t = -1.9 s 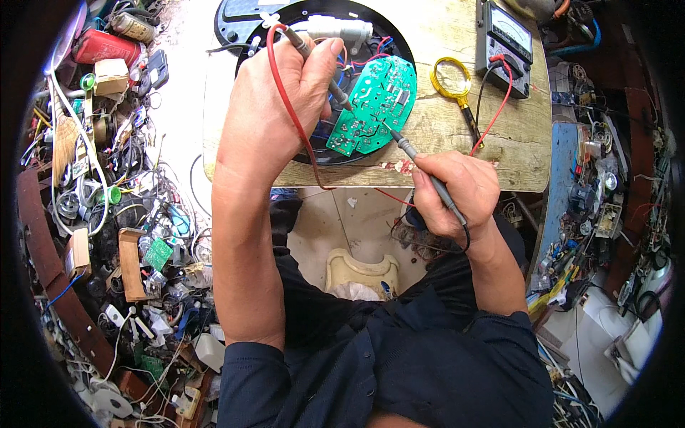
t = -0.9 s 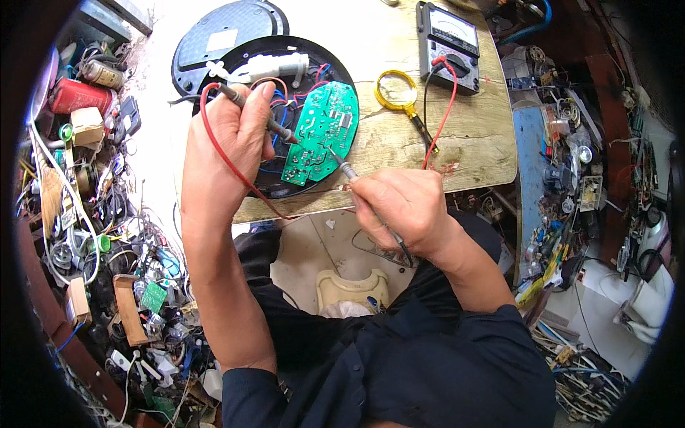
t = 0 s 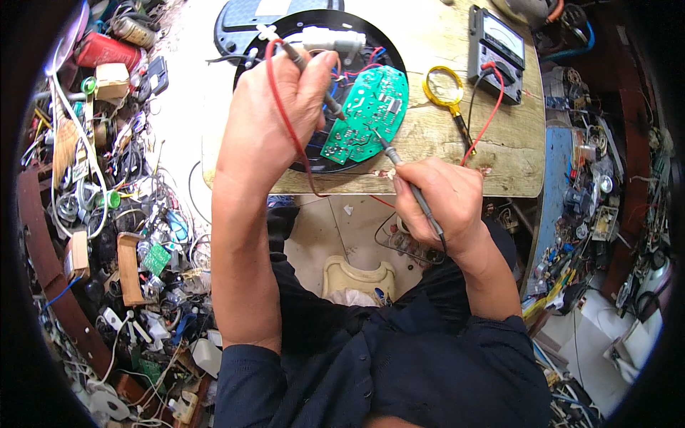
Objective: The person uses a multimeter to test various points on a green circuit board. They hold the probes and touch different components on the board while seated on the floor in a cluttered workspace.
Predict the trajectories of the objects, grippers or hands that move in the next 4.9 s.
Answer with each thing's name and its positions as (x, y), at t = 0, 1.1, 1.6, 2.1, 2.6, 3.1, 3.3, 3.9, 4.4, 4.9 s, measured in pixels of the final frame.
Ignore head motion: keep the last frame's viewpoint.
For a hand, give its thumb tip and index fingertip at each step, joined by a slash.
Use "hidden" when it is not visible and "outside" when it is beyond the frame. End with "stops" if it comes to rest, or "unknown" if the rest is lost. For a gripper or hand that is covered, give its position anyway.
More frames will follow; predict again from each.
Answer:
gray test probe with black lead: (413, 189) (434, 172) (430, 176) (427, 175) (425, 174) (421, 175) (411, 179) (441, 179) (429, 181) (428, 178)
right hand: (401, 181)/(404, 171) (415, 168)/(424, 152) (411, 168)/(417, 156) (407, 168)/(413, 155) (406, 167)/(411, 153) (403, 169)/(405, 157) (401, 171)/(401, 158) (421, 171)/(427, 162) (408, 170)/(415, 162) (406, 168)/(414, 160)

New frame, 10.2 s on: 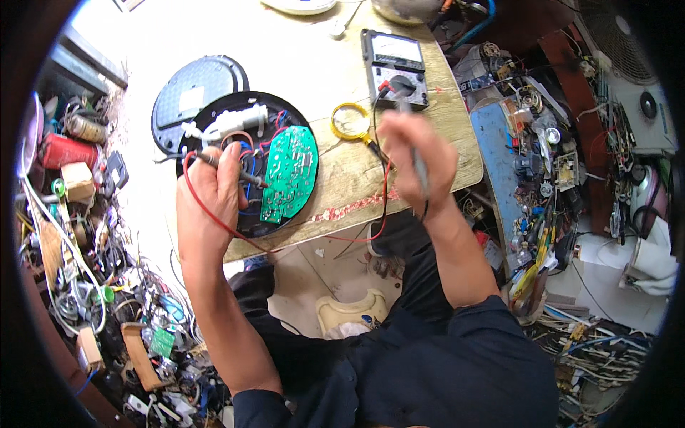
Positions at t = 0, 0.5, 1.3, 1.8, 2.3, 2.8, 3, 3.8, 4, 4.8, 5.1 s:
gray test probe with black lead: (417, 160) (416, 97) (434, 188) (354, 209) (350, 206) (348, 205) (348, 205) (343, 204) (345, 204) (348, 212) (347, 211)
left hand: (237, 143)/(238, 176) (228, 144)/(231, 180) (237, 143)/(237, 177) (246, 147)/(245, 154) (245, 142)/(242, 163) (245, 143)/(243, 161) (245, 142)/(243, 163) (242, 138)/(243, 168) (245, 140)/(245, 163) (244, 144)/(242, 158) (244, 144)/(242, 157)
right hand: (390, 134)/(388, 118) (412, 89)/(402, 82) (387, 179)/(389, 146) (337, 205)/(339, 198) (333, 202)/(334, 196) (331, 202)/(330, 196) (331, 202)/(330, 196) (321, 200)/(323, 194) (326, 201)/(328, 195) (331, 207)/(330, 204) (330, 206)/(329, 202)

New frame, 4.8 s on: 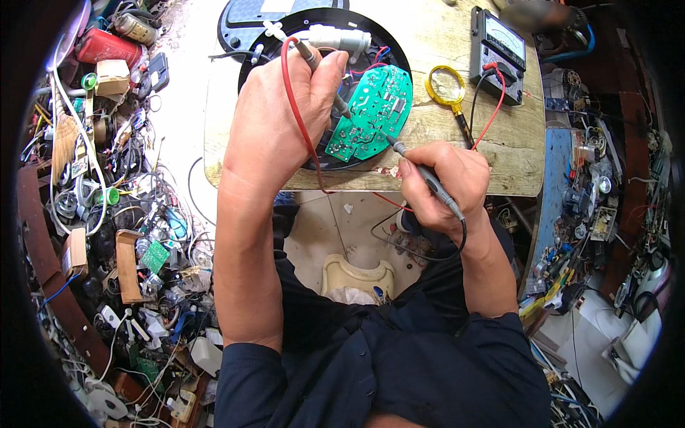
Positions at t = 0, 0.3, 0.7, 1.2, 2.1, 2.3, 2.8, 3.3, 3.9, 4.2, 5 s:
gray test probe with red lead: (323, 79) (323, 79) (323, 79) (321, 81) (323, 80) (324, 79) (324, 79) (320, 81) (313, 86) (305, 86) (315, 85)
gray test probe with black lead: (427, 177) (427, 175) (426, 176) (422, 174) (423, 177) (424, 177) (425, 176) (421, 176) (409, 198) (384, 203) (407, 183)
left hand: (337, 62)/(325, 77) (338, 61)/(326, 76) (339, 59)/(327, 77) (339, 58)/(324, 90) (338, 65)/(327, 76) (338, 66)/(327, 73) (339, 63)/(324, 77) (339, 54)/(322, 93) (326, 53)/(307, 99) (315, 56)/(302, 99) (335, 61)/(319, 91)
right hand: (408, 165)/(413, 160) (407, 163)/(412, 158) (406, 162)/(411, 158) (403, 164)/(408, 158) (404, 167)/(409, 160) (406, 167)/(410, 159) (407, 165)/(411, 157) (404, 166)/(407, 159) (391, 170)/(404, 169) (377, 176)/(392, 174) (399, 174)/(401, 167)

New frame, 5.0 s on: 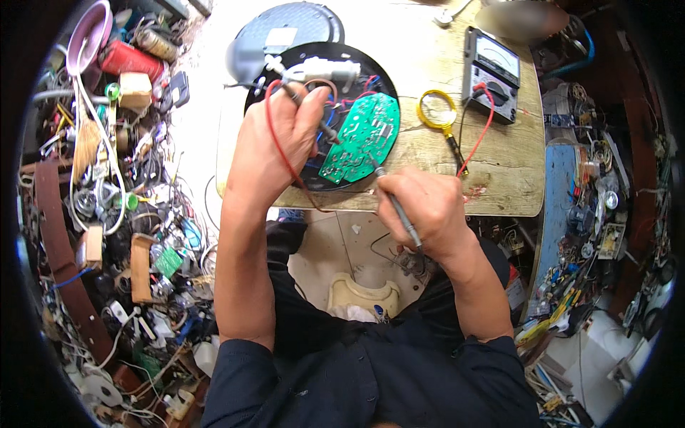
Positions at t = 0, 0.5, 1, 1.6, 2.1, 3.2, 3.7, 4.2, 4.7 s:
gray test probe with red lead: (309, 113) (318, 107) (321, 106) (320, 107) (320, 106) (317, 108) (323, 106) (320, 97) (319, 94)
gray test probe with black lead: (395, 202) (406, 199) (407, 198) (407, 202) (409, 200) (406, 197) (408, 198) (412, 204) (410, 207)
left hand: (325, 92)/(314, 118) (330, 96)/(324, 108) (334, 88)/(324, 115) (332, 91)/(326, 109) (331, 91)/(325, 110) (329, 94)/(320, 104) (336, 91)/(326, 111) stops

